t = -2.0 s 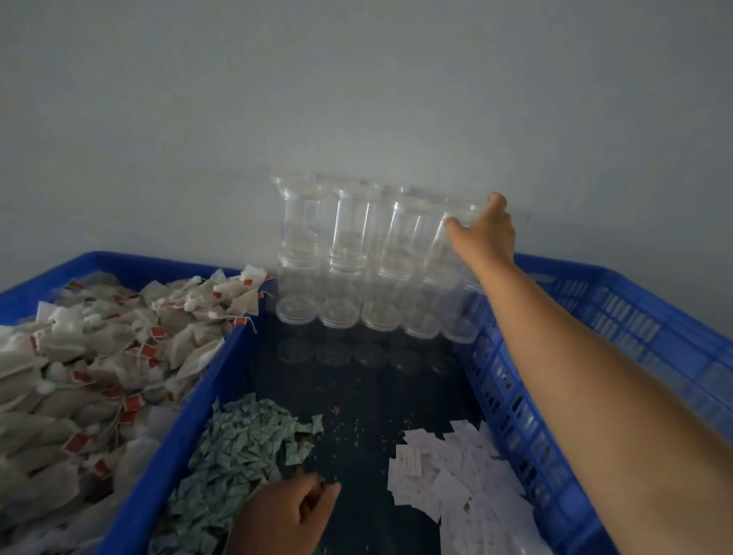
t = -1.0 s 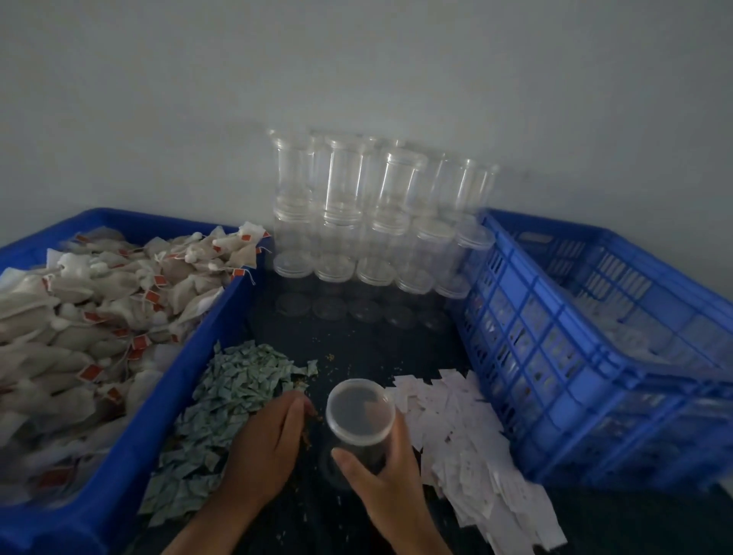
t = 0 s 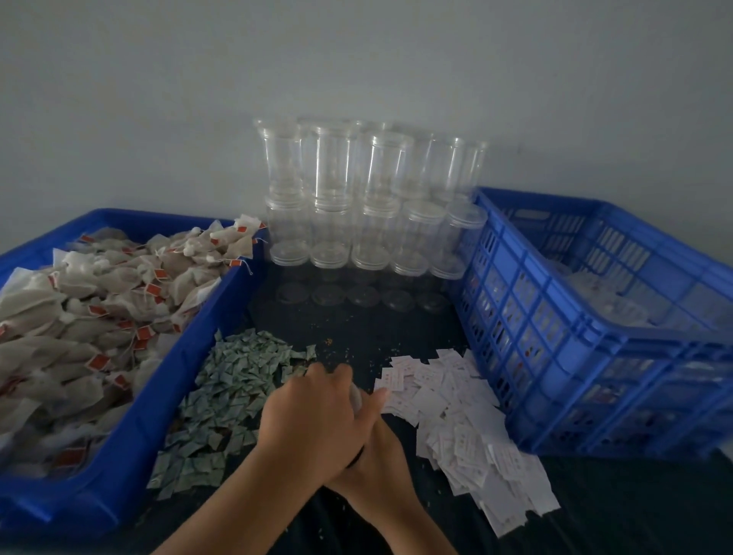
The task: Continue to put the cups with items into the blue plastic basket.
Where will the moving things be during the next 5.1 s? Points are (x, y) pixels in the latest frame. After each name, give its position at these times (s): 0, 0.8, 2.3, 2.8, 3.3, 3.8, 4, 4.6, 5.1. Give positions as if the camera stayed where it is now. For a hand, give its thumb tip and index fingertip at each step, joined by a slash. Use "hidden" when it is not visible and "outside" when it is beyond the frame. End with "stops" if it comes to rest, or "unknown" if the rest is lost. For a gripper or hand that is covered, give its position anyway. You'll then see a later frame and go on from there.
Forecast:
clear plastic jar: (353, 441) (389, 400) (360, 416) (360, 414) (353, 421) (347, 422) stops
clear round jar lid: (350, 400) (309, 359) (296, 424) stops
bunch of white tea bags: hidden hidden hidden (156, 351) (125, 322) (239, 281) (329, 292) (338, 326) (342, 368)
left hand: (390, 398)/(347, 372) (305, 323)/(317, 325) (195, 312)/(204, 281) (150, 374)/(152, 378) (109, 297)/(107, 289) (241, 276)/(247, 254) (321, 293)/(331, 273) (338, 320)/(348, 304) (344, 357)/(356, 343)
right hand: (298, 448)/(328, 392) (358, 416)/(408, 377) (329, 455)/(366, 388) (334, 446)/(371, 384) (331, 436)/(369, 388) (322, 449)/(364, 385) (318, 456)/(357, 388) (317, 457)/(360, 385) (313, 452)/(355, 384)

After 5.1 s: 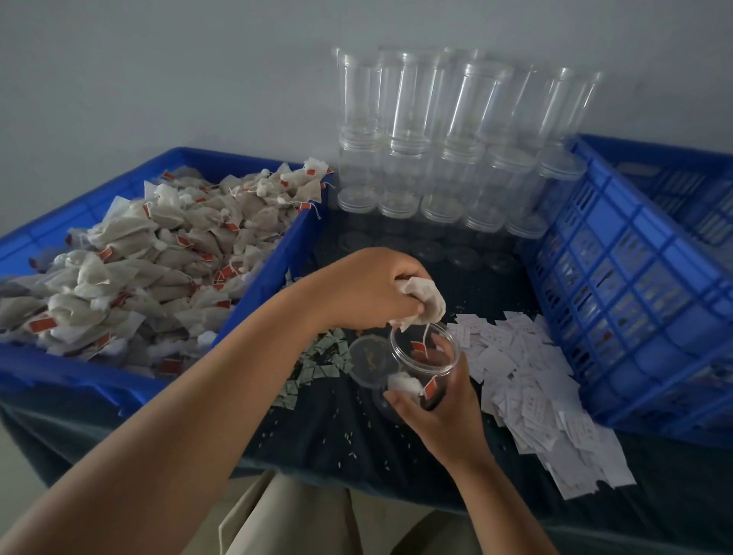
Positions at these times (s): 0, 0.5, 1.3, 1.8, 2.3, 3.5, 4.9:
clear plastic jar: (418, 371) (418, 374) (412, 374) (410, 387) (410, 369) stops
bunch of white tea bags: (419, 315) (422, 346) (420, 363) (408, 392) (406, 378) (406, 386) (403, 385)
bunch of white tea bags: hidden hidden hidden hidden (244, 283) (409, 363) (407, 363)
left hand: (422, 304)/(435, 291) (422, 323)/(429, 334) (430, 322)/(424, 333) (418, 366)/(428, 385) (238, 286)/(251, 280) (415, 300)/(421, 297) (217, 310)/(207, 305)
right hand: (384, 392)/(426, 334) (386, 395)/(427, 339) (381, 399)/(425, 337) (382, 403)/(427, 339) (381, 408)/(421, 344) (384, 401)/(427, 340) (383, 401)/(426, 336)

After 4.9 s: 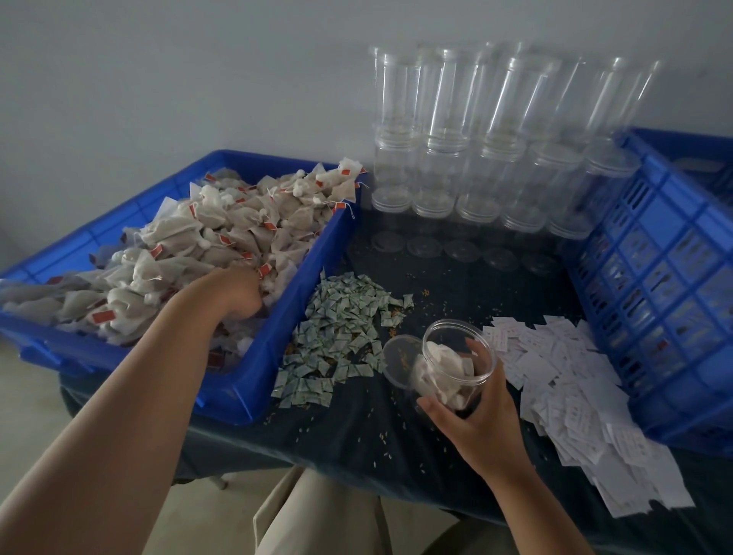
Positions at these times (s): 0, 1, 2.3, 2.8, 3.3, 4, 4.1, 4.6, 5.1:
clear plastic jar: (450, 368) (448, 372) (453, 375) (497, 391) (499, 386) (488, 392) (488, 392) (478, 397) (490, 412)
clear round jar lid: (404, 360) (404, 360) (404, 360) (404, 360) (404, 360) (404, 360) (415, 361) (454, 338) (497, 382)
bunch of white tea bags: (263, 286) (453, 360) (459, 365) (502, 379) (504, 375) (491, 384) (491, 383) (482, 390) (499, 392)
white paper slip: hidden hidden hidden hidden (507, 303) (475, 369) (476, 368) (467, 373) hidden
left hand: (256, 305)/(246, 300) (453, 307)/(466, 315) (437, 278)/(449, 277) (496, 355)/(488, 344) (502, 297)/(508, 289) (438, 339)/(424, 329) (432, 377)/(411, 344) (464, 336)/(465, 328) (540, 415)/(527, 347)
right hand: (422, 401)/(466, 337) (419, 399)/(464, 336) (421, 406)/(464, 344) (457, 417)/(510, 362) (462, 415)/(513, 361) (451, 426)/(500, 363) (455, 423)/(500, 363) (447, 437)/(493, 364) (448, 430)/(487, 365)

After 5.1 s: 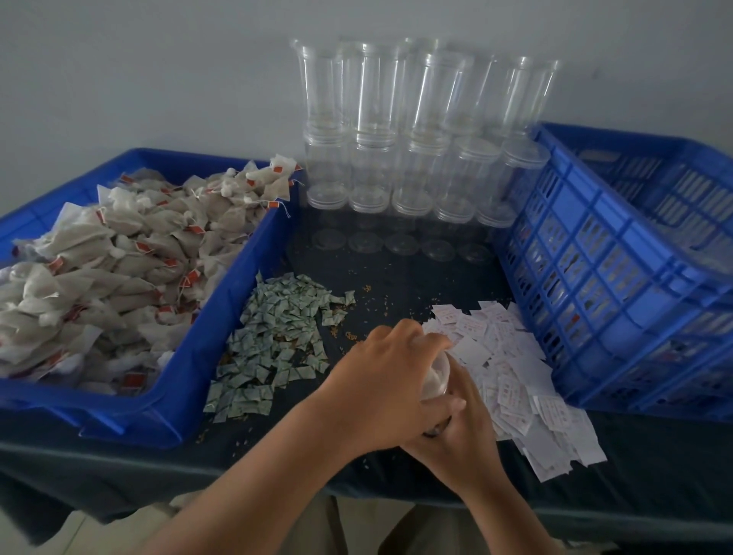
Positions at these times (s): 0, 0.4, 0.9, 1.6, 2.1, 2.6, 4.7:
clear round jar lid: (424, 372) (432, 388) (447, 375) hidden hidden hidden hidden
bunch of white tea bags: (433, 380) (434, 397) hidden hidden hidden hidden hidden
left hand: (465, 399)/(453, 335) (478, 434)/(464, 376) (477, 372)/(454, 357) unknown
right hand: (387, 424)/(421, 356) (398, 431)/(427, 369) (404, 409)/(411, 373) unknown

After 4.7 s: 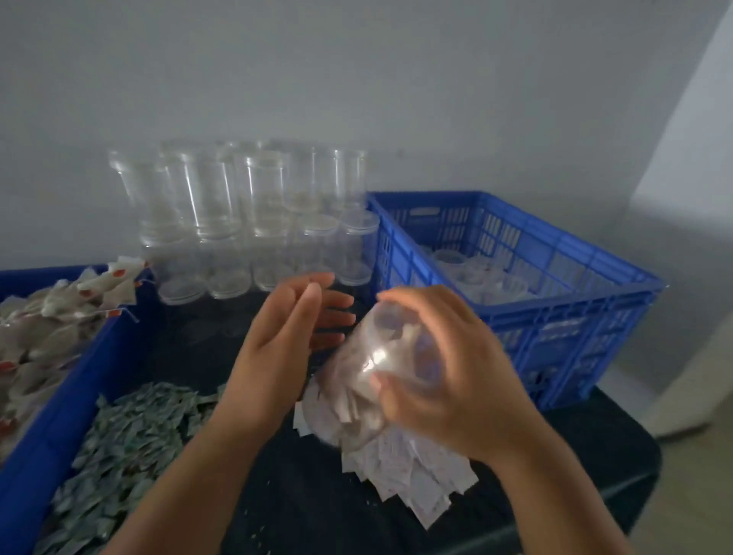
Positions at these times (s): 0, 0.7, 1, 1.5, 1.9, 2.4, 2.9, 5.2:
clear plastic jar: hidden (469, 228) (466, 222) (469, 238) (448, 262) hidden hidden hidden
clear round jar lid: hidden (471, 202) (462, 204) (472, 221) (447, 254) hidden hidden hidden

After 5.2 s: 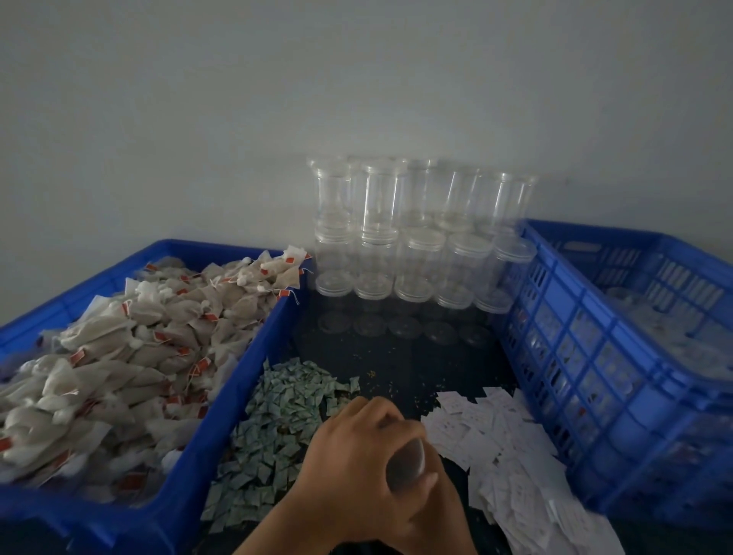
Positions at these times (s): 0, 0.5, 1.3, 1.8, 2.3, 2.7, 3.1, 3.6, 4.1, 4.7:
clear plastic jar: hidden hidden (435, 454) (405, 474) (397, 476) (404, 470) (401, 471) (393, 471) (384, 468) (392, 475)
clear round jar lid: hidden hidden (364, 442) (353, 457) stops
bunch of white tea bags: hidden hidden hidden hidden hidden (211, 339) (195, 343) (240, 314) (380, 442) (388, 505)

